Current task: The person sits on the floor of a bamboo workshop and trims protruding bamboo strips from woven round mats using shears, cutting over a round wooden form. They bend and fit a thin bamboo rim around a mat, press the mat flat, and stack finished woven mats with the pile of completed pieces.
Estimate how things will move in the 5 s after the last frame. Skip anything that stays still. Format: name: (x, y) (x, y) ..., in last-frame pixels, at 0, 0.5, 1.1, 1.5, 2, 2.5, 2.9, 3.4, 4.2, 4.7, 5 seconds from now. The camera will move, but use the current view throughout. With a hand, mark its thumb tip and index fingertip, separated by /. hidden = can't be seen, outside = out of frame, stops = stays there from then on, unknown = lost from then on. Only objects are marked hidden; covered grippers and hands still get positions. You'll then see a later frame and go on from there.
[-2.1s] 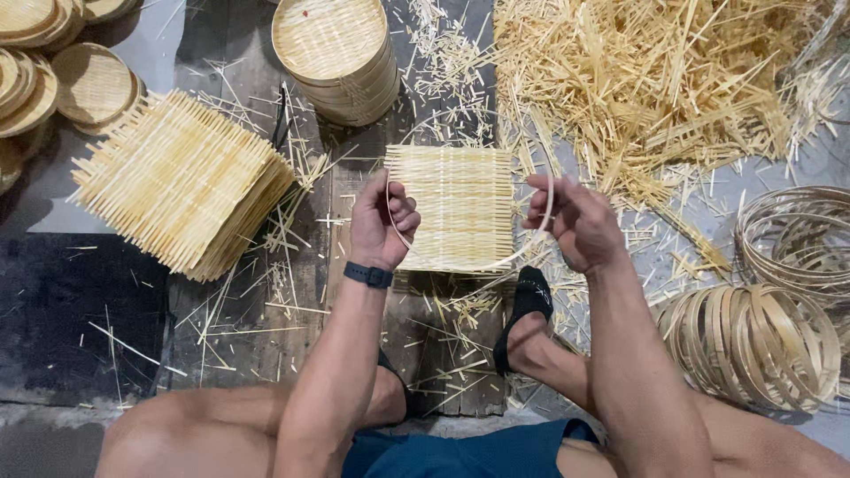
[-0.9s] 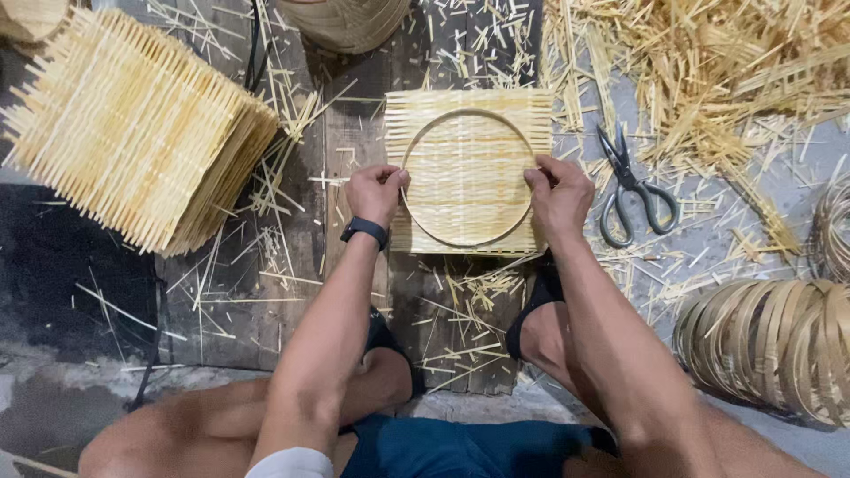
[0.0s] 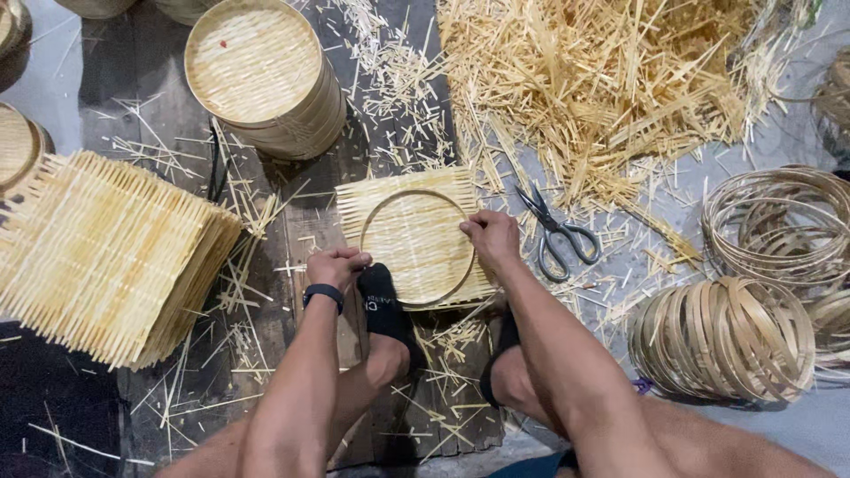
thin bamboo hoop: (418, 248) (417, 250) (422, 252) (425, 249) (426, 265) (432, 203) hidden hidden hidden hidden hidden
woven bamboo mat: (414, 242) (414, 242) (421, 238) (424, 236) (424, 257) (433, 198) (414, 262) (422, 255) (420, 258) (432, 264) (431, 267)
round wooden form: hidden hidden hidden hidden hidden (431, 225) (407, 261) (420, 261) (422, 261) (435, 269) (433, 275)
metal shears: (552, 228) (552, 228) (552, 228) (552, 228) (552, 228) (552, 228) (549, 228) (556, 260) (513, 264) (494, 243) (498, 245)
left hand: (368, 253)/(362, 249) (366, 253)/(361, 253) (398, 202)/(402, 204) (399, 197)/(401, 196) (403, 204)/(394, 223) (421, 218)/(395, 198) (406, 322)/(393, 283) (441, 279)/(394, 224) (452, 275)/(401, 225) (460, 288)/(433, 239) (448, 306)/(439, 241)
right hand: (462, 225)/(470, 219) (462, 224)/(470, 220) (401, 314)/(397, 265) (402, 311)/(397, 267) (429, 201)/(426, 209) (589, 226)/(598, 223) (546, 260)/(562, 240) (542, 289)/(557, 294) (504, 282)/(530, 276) (507, 258)/(524, 241) (510, 256)/(527, 241)

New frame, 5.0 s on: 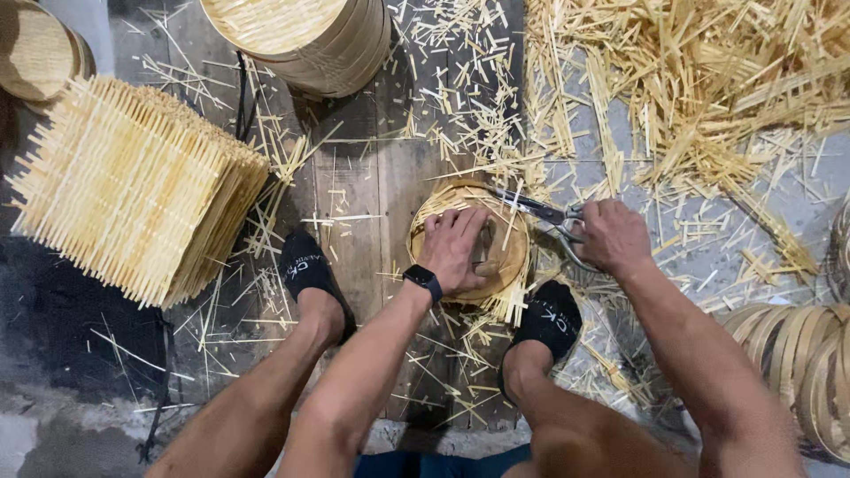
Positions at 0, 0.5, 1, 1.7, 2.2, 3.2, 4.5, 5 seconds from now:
metal shears: (554, 216) (540, 208) (546, 209) (534, 208) (550, 213) (533, 208) (519, 212) (528, 217)
left hand: (484, 279)/(484, 208) (489, 270)/(462, 204) (462, 269)/(486, 213) (501, 272)/(488, 221) (476, 296)/(501, 249) (482, 285)/(490, 218) (479, 294)/(503, 254) (478, 300)/(496, 282)
right hand: (566, 231)/(589, 215) (562, 231)/(585, 210) (567, 220)/(583, 205) (549, 221)/(575, 198) (560, 223)/(581, 206) (554, 224)/(574, 206) (557, 217)/(568, 204) (554, 232)/(570, 209)

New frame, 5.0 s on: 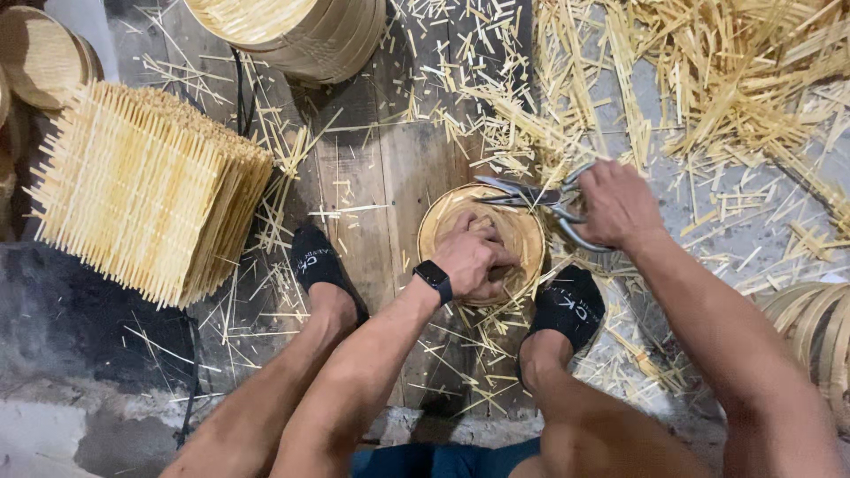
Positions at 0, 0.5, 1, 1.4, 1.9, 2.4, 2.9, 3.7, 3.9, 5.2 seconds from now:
thin bamboo hoop: hidden hidden hidden hidden hidden hidden (493, 189) (440, 202) (440, 202) outside
woven bamboo mat: (481, 244) (482, 228) (480, 238) (479, 236) (482, 233) (482, 219) (493, 189) (440, 202) (440, 202) outside
round wooden form: (481, 244) (484, 229) (482, 238) (482, 236) (482, 233) (481, 222) (503, 205) (543, 269) (534, 272) (556, 270)
metal shears: (545, 198) (673, 177) (665, 185) stops
left hand: (494, 287)/(513, 268) (505, 221)/(476, 181) (498, 179)/(491, 180) (439, 159)/(434, 150) (430, 204)/(423, 203) (451, 261)/(458, 258) (459, 242)/(456, 209) (410, 176)/(394, 171) (499, 225)/(472, 197) (308, 36)/(316, 26)
right hand: (575, 212)/(593, 186) (648, 203)/(715, 187) (527, 219)/(533, 215) (529, 232)/(537, 230) (538, 238)/(537, 242) (527, 255)/(522, 257) (518, 213)/(510, 197) (598, 262)/(554, 251) (587, 269)/(546, 259) (609, 265)/(570, 257)

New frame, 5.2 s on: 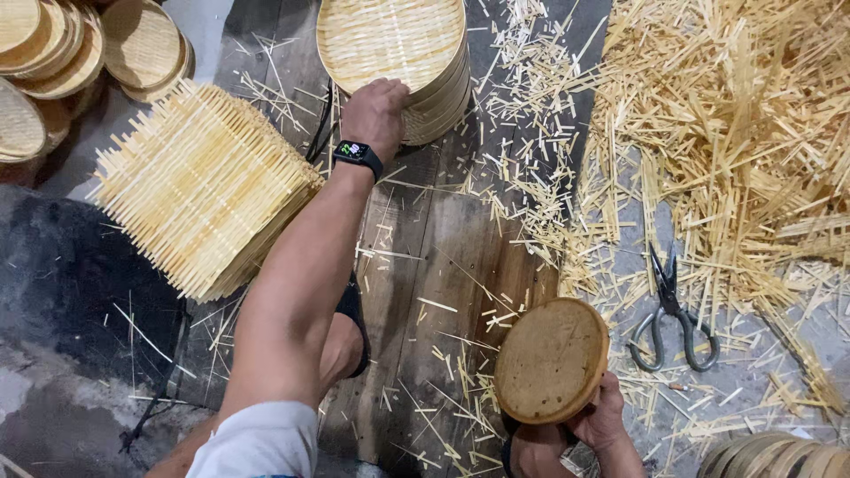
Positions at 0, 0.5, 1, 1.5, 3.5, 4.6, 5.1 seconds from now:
thin bamboo hoop: (390, 32) (394, 33) (394, 33) (415, 47) (417, 48) (406, 57) (409, 56)
woven bamboo mat: (390, 32) (394, 33) (394, 33) (415, 47) (417, 48) (406, 57) (409, 56)
round wooden form: (551, 361) (532, 327) (490, 307) stops
left hand: (395, 102)/(404, 97) (495, 264)/(488, 275) (404, 205)/(389, 182) (344, 38)/(335, 52) (341, 39)/(351, 56) (338, 49)/(335, 68) unknown
right hand: (600, 369)/(563, 352) (583, 330)/(553, 313) (589, 294)/(596, 278) (497, 15)/(507, 10) (494, 7)/(510, 15) (498, 24)/(505, 33) (508, 28)/(517, 37)

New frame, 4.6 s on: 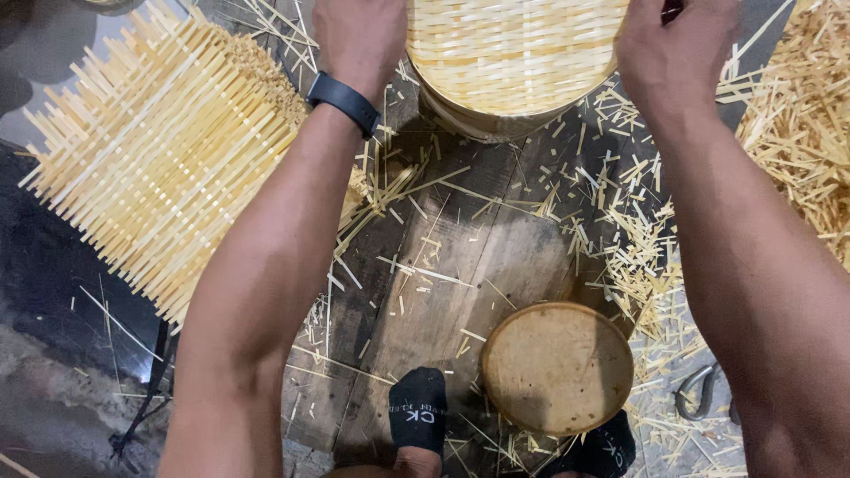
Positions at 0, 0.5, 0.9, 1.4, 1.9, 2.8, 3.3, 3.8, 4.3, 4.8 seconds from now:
thin bamboo hoop: (514, 27) (519, 26) (514, 57) stops
woven bamboo mat: (514, 27) (519, 26) (514, 57) stops
woven bamboo mat: (159, 166) (159, 166) (159, 166) (159, 166) (525, 312) (527, 326) (507, 285) (571, 351) stops
thin bamboo hoop: hidden hidden hidden hidden hidden hidden hidden hidden (816, 397) outside
right hand: outside outside/(657, 1) outside/(689, 2) (717, 469)/(719, 450) (682, 395)/(639, 375) (563, 345)/(573, 332) (543, 313)/(552, 299) outside outside outside

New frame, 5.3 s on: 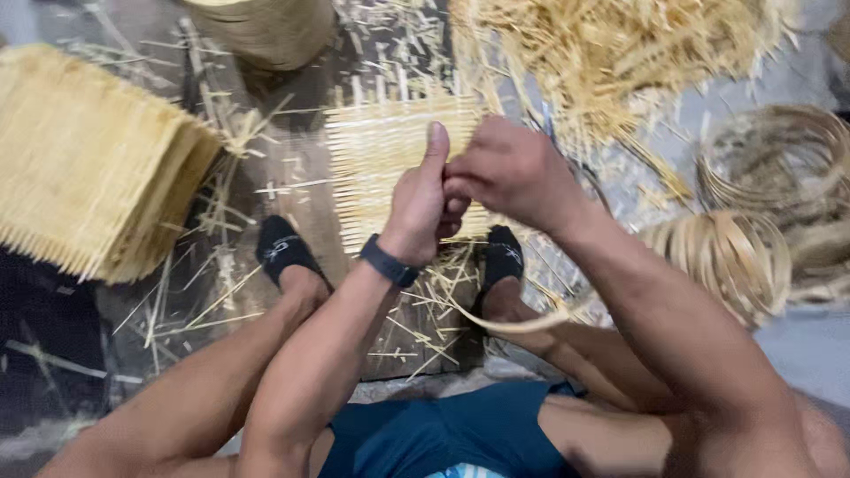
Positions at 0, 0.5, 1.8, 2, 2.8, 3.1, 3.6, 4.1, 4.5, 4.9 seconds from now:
woven bamboo mat: (405, 170) (405, 170) (405, 170) (405, 170) (405, 170) (405, 170) (413, 164) (415, 175) (416, 185) (407, 191)
thin bamboo hoop: (521, 246) (464, 184) (414, 186) (414, 185) (416, 194) (420, 192) (417, 191) (418, 194) (417, 201) (398, 207)
left hand: (431, 129)/(448, 185) (384, 120)/(399, 144) (355, 187)/(349, 185) (351, 181)/(347, 181) (357, 192)/(351, 190) (395, 143)/(390, 133) (403, 129)/(404, 132) (403, 131)/(397, 142) (400, 136)/(390, 151) (381, 142)/(369, 157)
right hand: (458, 175)/(465, 157) (552, 115)/(520, 134) (471, 175)/(475, 166) (471, 172)/(473, 165) (473, 182)/(478, 176) (409, 241)/(417, 182) (412, 194)/(411, 169) (433, 137)/(435, 143) (438, 148)/(442, 166) (410, 144)/(423, 154)

